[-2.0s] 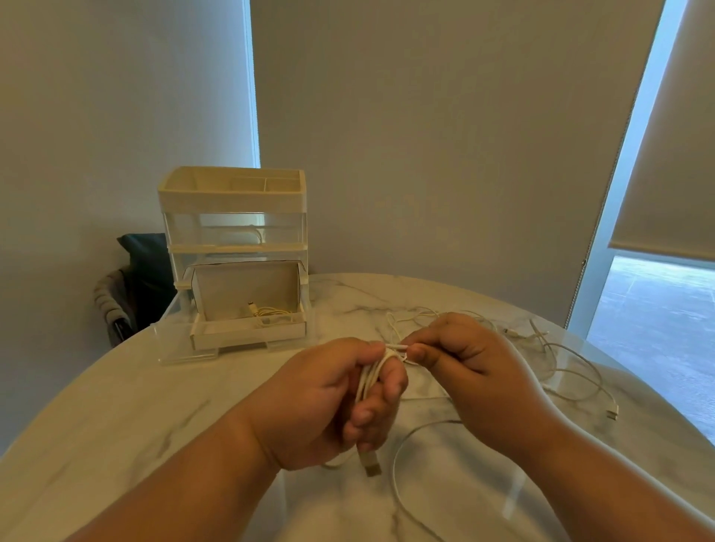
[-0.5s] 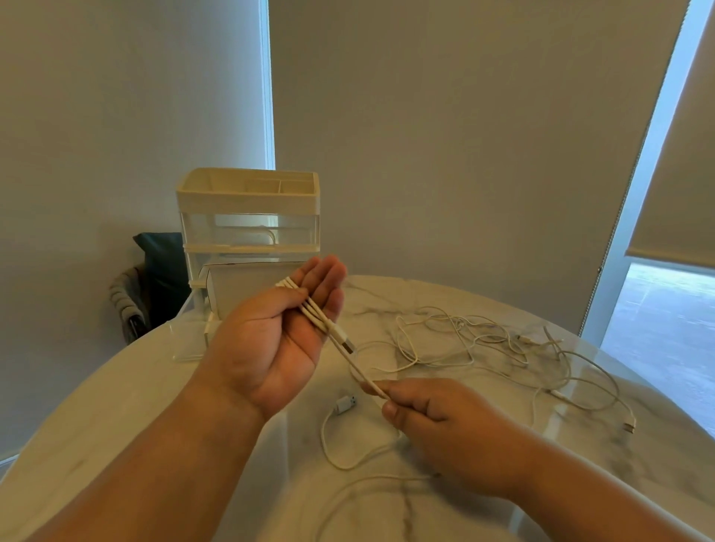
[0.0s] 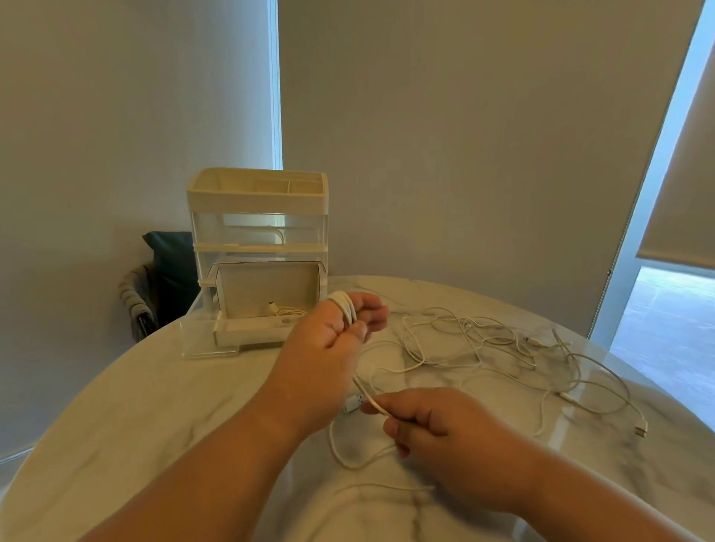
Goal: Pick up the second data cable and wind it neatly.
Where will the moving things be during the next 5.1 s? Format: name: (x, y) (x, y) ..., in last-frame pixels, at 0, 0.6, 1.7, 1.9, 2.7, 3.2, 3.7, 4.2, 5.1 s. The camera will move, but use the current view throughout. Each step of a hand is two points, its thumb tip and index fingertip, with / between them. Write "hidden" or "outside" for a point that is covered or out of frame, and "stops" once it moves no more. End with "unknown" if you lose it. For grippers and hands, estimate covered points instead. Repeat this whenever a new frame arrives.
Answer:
white USB data cable: (349, 318) (346, 342) (405, 394) (400, 403) (390, 360) (406, 374) (411, 393) (397, 383) (406, 365)
left hand: (353, 319)/(377, 302) (350, 312)/(370, 289) (422, 401)/(412, 424) (401, 409)/(392, 439) (394, 355)/(394, 392) (416, 380)/(389, 409) (397, 337)/(383, 370) (395, 329)/(408, 364) (375, 311)/(398, 321)
right hand: (382, 417)/(355, 417) (373, 424)/(351, 413) (417, 392)/(407, 402) (417, 387)/(414, 391) (410, 365)/(396, 337) (420, 350)/(401, 351) (406, 366)/(380, 369) (417, 346)/(410, 378) (431, 355)/(408, 363)

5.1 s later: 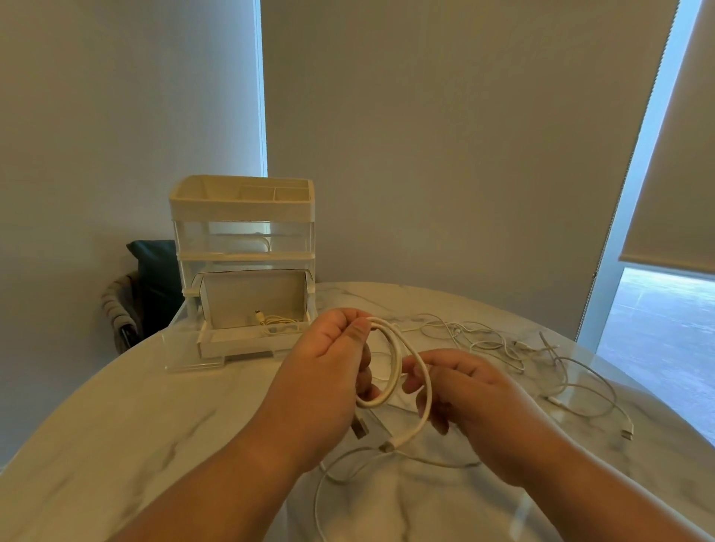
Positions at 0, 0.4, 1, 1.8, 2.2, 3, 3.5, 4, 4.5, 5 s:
white USB data cable: (392, 374) (391, 374) (392, 380) (350, 358) (351, 346) (380, 354) (397, 410) (394, 389) (393, 385) (386, 383)
left hand: (360, 319)/(383, 329) (362, 324)/(379, 335) (369, 331)/(388, 343) (316, 319)/(332, 322) (303, 306)/(319, 305) (339, 316)/(363, 334) (397, 360)/(408, 382) (384, 338)/(394, 366) (379, 336)/(389, 359) (369, 332)/(383, 351)
right hand: (418, 363)/(394, 372) (416, 371)/(402, 372) (406, 360)/(383, 366) (385, 389)/(394, 379) (420, 358)/(432, 353) (389, 363)/(370, 376) (400, 385)/(416, 407) (425, 351)/(408, 349) (401, 379)/(397, 348) (398, 364)/(390, 350)

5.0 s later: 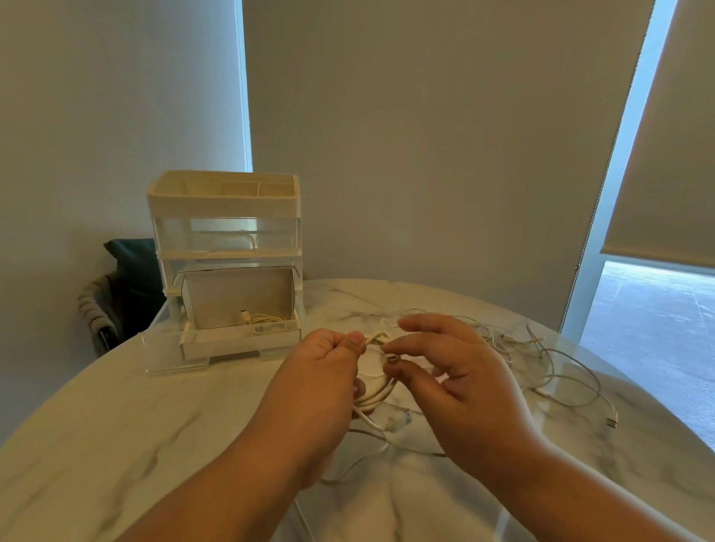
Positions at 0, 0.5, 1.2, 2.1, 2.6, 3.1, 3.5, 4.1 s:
white USB data cable: (375, 380) (386, 378) (379, 372) (384, 378) (384, 378) (390, 392) (392, 385) (385, 365)
left hand: (357, 329)/(372, 347) (351, 331)/(370, 346) (365, 323)/(360, 340) (364, 330)/(356, 343) (360, 331)/(354, 341) (373, 340)/(367, 351) (377, 341)/(367, 355) (358, 331)/(350, 346)
right hand: (388, 361)/(379, 346) (415, 333)/(406, 342) (411, 340)/(426, 374) (401, 402)/(364, 396) (398, 395)/(367, 396) (385, 393)/(362, 397) (374, 377)/(373, 404) (487, 301)/(466, 322)

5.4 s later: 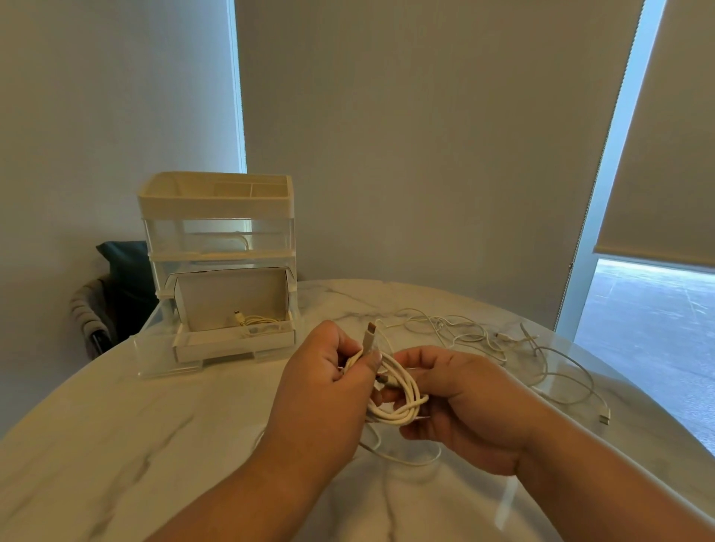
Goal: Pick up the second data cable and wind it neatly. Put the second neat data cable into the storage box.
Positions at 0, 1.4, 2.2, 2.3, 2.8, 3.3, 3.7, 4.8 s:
white USB data cable: (394, 391) (400, 392) (386, 389) (381, 388) (298, 340) (210, 298) (193, 301) (209, 321)
left hand: (372, 346)/(364, 360) (394, 355)/(388, 355) (375, 351)/(384, 357) (374, 351)/(379, 355) (295, 325)/(300, 327) (214, 304)/(223, 297) (193, 306)/(203, 305) (196, 311)/(197, 308)
right hand: (393, 387)/(376, 377) (392, 346)/(393, 341) (387, 359)/(384, 363) (387, 359)/(379, 363) (318, 366)/(320, 323) (237, 310)/(247, 289) (211, 311)/(212, 297) (223, 305)/(221, 317)

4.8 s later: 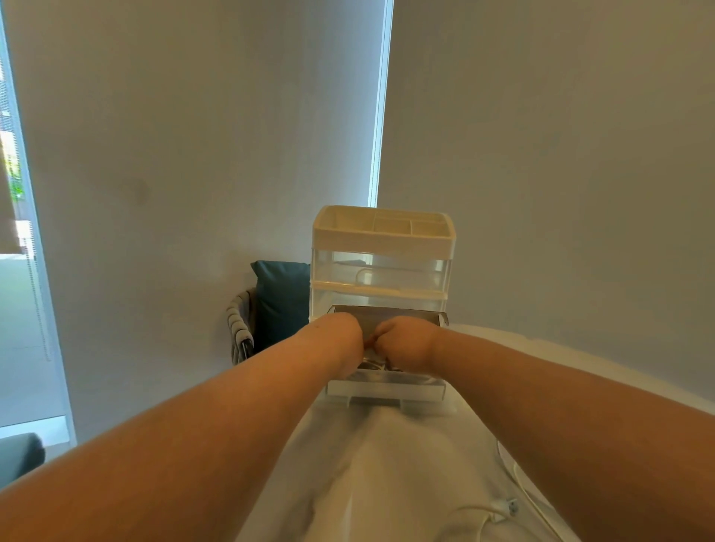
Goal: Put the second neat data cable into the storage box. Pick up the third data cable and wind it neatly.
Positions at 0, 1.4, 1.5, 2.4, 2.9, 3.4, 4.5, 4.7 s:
white USB data cable: (372, 362) (393, 384) stops
white USB data cable: (508, 511) (508, 511) (508, 511) (493, 480) (502, 472) outside (597, 533) outside
left hand: (349, 345)/(347, 340) (523, 468)/(529, 476) (499, 468)/(500, 474) (470, 389)/(457, 380) (463, 391)/(453, 373) (631, 509)/(620, 469) outside outside
right hand: (377, 344)/(370, 354) (650, 507)/(636, 492) (637, 512)/(627, 495) (575, 503)/(575, 527) (613, 465)/(606, 496) (596, 498)/(570, 483) (635, 434)/(603, 414) (629, 446)/(593, 410)

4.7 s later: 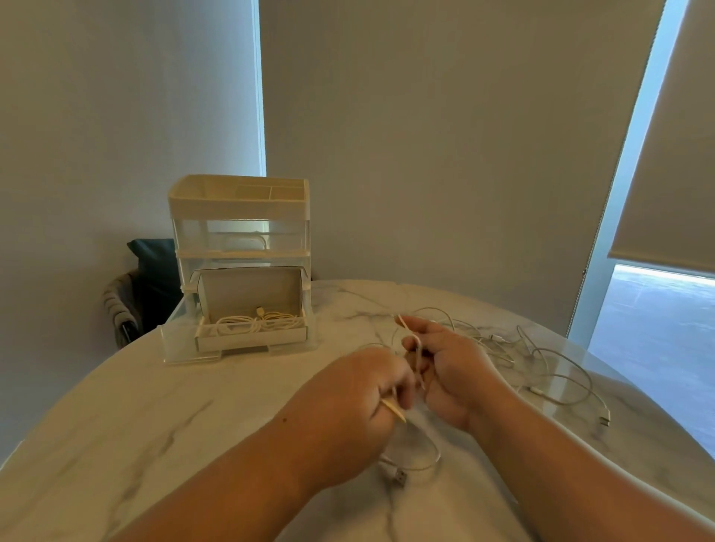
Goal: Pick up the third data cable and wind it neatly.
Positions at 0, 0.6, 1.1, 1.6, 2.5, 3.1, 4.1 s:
white USB data cable: (410, 419) (386, 413) (369, 411) (359, 396) (395, 399) (300, 384) (349, 371)
tangle of white cables: (503, 351) (478, 351) (433, 351) (442, 337) (456, 357) (465, 360) (467, 361)
left hand: (391, 396)/(408, 407) (384, 356)/(406, 355) (338, 312)/(355, 334) (319, 297)/(329, 322) (389, 363)/(393, 372) (284, 282)/(295, 288) (321, 338)/(310, 355)
right hand: (411, 340)/(393, 320) (369, 380)/(357, 393) (449, 335)/(451, 317) (476, 308)/(467, 307) (472, 332)/(462, 343) (365, 431)/(383, 456) (445, 339)/(437, 357)

